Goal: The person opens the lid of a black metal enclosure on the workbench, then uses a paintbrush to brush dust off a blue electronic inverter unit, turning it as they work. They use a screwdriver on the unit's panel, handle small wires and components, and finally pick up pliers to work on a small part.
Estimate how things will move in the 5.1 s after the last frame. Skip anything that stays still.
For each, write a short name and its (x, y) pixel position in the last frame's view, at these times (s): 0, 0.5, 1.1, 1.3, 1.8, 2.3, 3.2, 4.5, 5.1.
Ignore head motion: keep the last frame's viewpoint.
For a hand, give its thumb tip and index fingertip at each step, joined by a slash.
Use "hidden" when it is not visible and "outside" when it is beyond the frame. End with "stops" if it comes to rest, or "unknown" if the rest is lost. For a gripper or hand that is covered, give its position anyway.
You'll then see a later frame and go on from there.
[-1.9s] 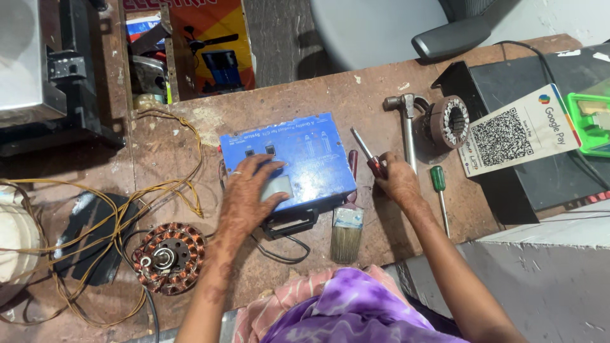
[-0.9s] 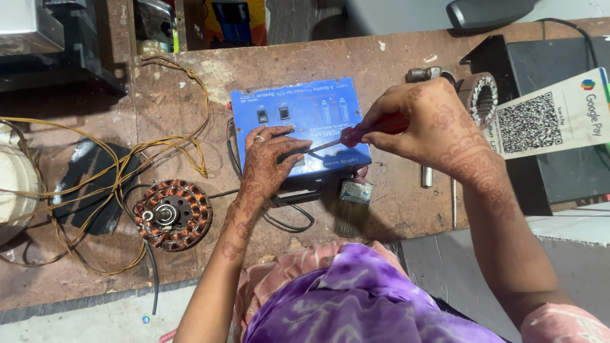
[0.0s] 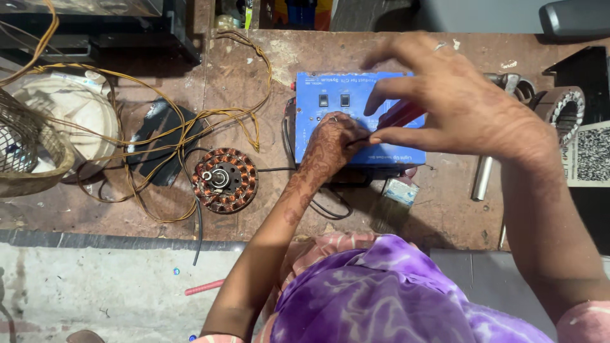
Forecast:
red-handled screwdriver: (391, 120) (389, 122) (385, 113) (406, 119) (375, 128) (397, 138) (380, 136) hidden (453, 180)
left hand: (370, 145)/(372, 134) (370, 148)/(371, 137) (361, 147)/(365, 136) (362, 149)/(365, 137) (359, 153)/(363, 143) (354, 154)/(360, 143) (355, 152)/(363, 141) (374, 129)/(368, 123) (374, 103)/(365, 104)
right hand: (373, 137)/(378, 117) (415, 79)/(428, 119) (413, 54)/(401, 110) (469, 47)/(439, 97) (365, 143)/(372, 114) (373, 167)/(392, 148) (411, 62)/(405, 94) (436, 136)/(433, 131) (436, 125)/(445, 107)

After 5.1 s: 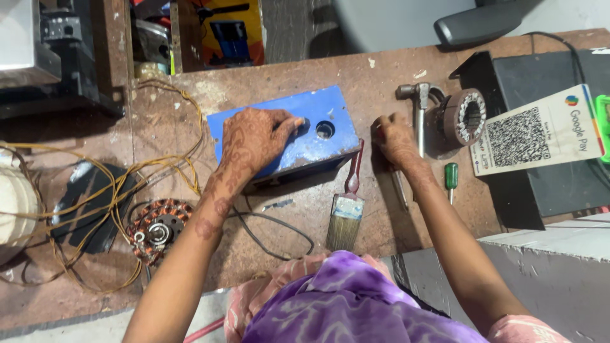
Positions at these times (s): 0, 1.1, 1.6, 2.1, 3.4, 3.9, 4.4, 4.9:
red-handled screwdriver: (396, 181) (372, 159) stops
paintbrush with red handle: (348, 203) (332, 200) (316, 200) (318, 204) (355, 187) (355, 187) (355, 187) (352, 192)
left hand: (301, 123)/(295, 125) (299, 98)/(285, 120) (300, 99)/(286, 121) (300, 98)/(286, 118) (290, 106)/(281, 115) (285, 107)/(277, 115) (287, 107)/(277, 112) (260, 161)/(238, 120)
right hand: (370, 132)/(374, 114) (335, 218)/(341, 207) (304, 205)/(308, 197) (300, 195)/(302, 189) (249, 202)/(278, 190) (238, 205)/(273, 197) (254, 198)/(288, 191) (322, 210)/(319, 194)

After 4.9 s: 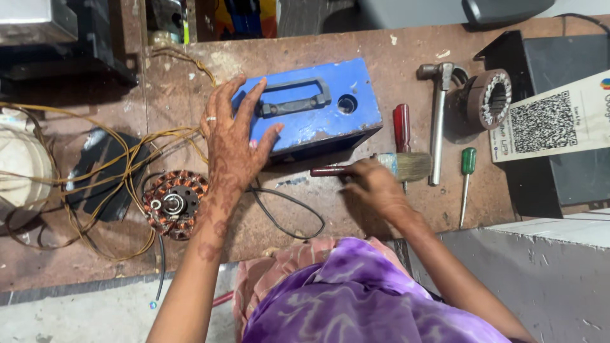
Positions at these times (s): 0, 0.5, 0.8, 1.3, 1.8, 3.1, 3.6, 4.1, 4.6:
paintbrush with red handle: (376, 168) (367, 173) (396, 180) (390, 175) (362, 159) (397, 150) (380, 148) stops
black power cable: (308, 236) (308, 236) (308, 236) (308, 236) (308, 236) (308, 236) (307, 237) (290, 197) (298, 208)
left hand: (283, 129)/(262, 82) (268, 157)/(206, 140) (312, 194)/(292, 166) (311, 187)/(295, 157) (304, 175)/(288, 180) (269, 192)/(255, 167) (271, 185)/(245, 158) (262, 183)/(259, 176) (215, 184)/(238, 173)
right hand: (342, 187)/(338, 171) (375, 179)/(372, 161) (381, 186)/(404, 168) (375, 182)/(399, 168) (343, 164)/(363, 149) (385, 165)/(382, 165) (316, 199)/(291, 178) (312, 201)/(295, 191) (338, 148)/(327, 156)

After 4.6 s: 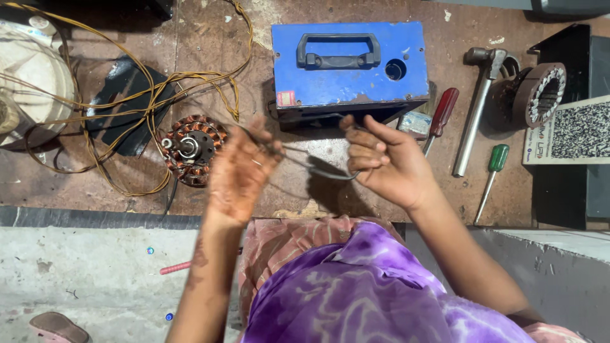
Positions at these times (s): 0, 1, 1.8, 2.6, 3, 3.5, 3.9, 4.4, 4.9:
black power cable: (319, 171) (322, 86) (359, 171) (405, 145) (397, 150) (390, 145) (388, 152) (387, 159) (388, 164)
left hand: (235, 131)/(259, 124) (327, 149)/(334, 130) (290, 199)/(303, 175) (398, 145)/(407, 139) (389, 150)/(395, 140) (381, 146)/(386, 140) (379, 155)/(384, 150) (379, 163)/(384, 160) (379, 169)/(385, 164)
right hand: (374, 115)/(360, 121) (402, 150)/(386, 100) (487, 96)/(459, 99) (438, 154)/(443, 136) (427, 149)/(430, 141) (416, 147)/(416, 140) (415, 153)/(416, 145) (413, 163)/(414, 155) (407, 166)/(404, 162)

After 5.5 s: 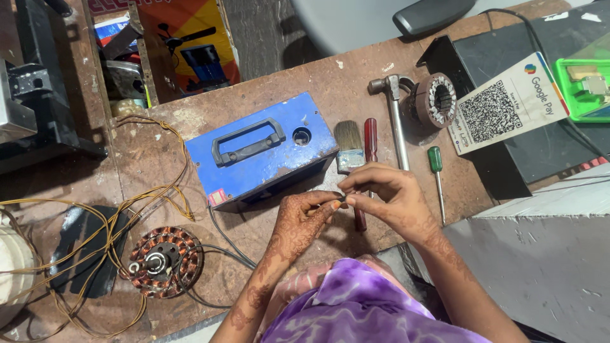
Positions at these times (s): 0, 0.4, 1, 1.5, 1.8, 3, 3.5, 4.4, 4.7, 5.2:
black power cable: (341, 200) (342, 196) (339, 195) (342, 196) (343, 196) (332, 185) (324, 178) (333, 184) (333, 188) (334, 190)
left hand: (338, 205)/(342, 199) (334, 204)/(339, 200) (335, 202)/(336, 194) (338, 202)/(342, 197) (336, 201)/(343, 198) (334, 197)/(329, 181) (320, 183)/(322, 172) (328, 193)/(336, 198) (328, 195)/(336, 201) (329, 197)/(338, 203)
right hand: (352, 200)/(346, 187) (356, 199)/(351, 185) (349, 191)/(353, 186) (350, 189)/(355, 186) (349, 186)/(356, 186) (338, 172)/(351, 176) (327, 168)/(343, 169) (335, 175)/(341, 175) (334, 177)/(340, 178) (336, 179)/(343, 180)

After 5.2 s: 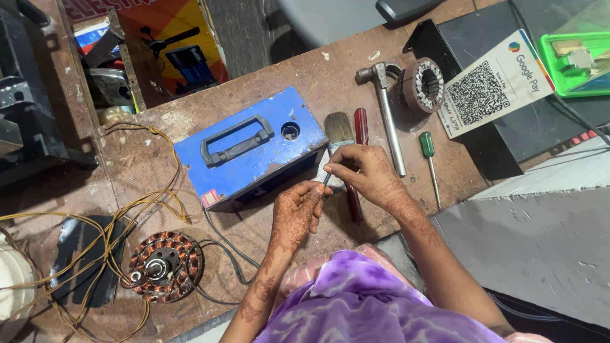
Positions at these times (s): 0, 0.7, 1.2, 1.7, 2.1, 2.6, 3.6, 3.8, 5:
black power cable: (326, 180) (328, 182) (328, 182) (328, 180) (328, 182) (326, 182) (323, 174) (235, 235) (278, 142)
left hand: (322, 187)/(331, 193) (322, 189)/(331, 197) (323, 189)/(331, 195) (327, 191)/(330, 191) (326, 191)/(331, 195) (320, 187)/(327, 196) (318, 181)/(323, 186) (307, 174)/(314, 176) (270, 154)/(281, 162)
right hand: (327, 168)/(334, 169) (328, 172)/(341, 174) (330, 171)/(343, 175) (329, 168)/(339, 170) (330, 170)/(342, 175) (329, 169)/(345, 179) (331, 161)/(340, 181) (321, 155)/(332, 153) (295, 173)/(293, 136)

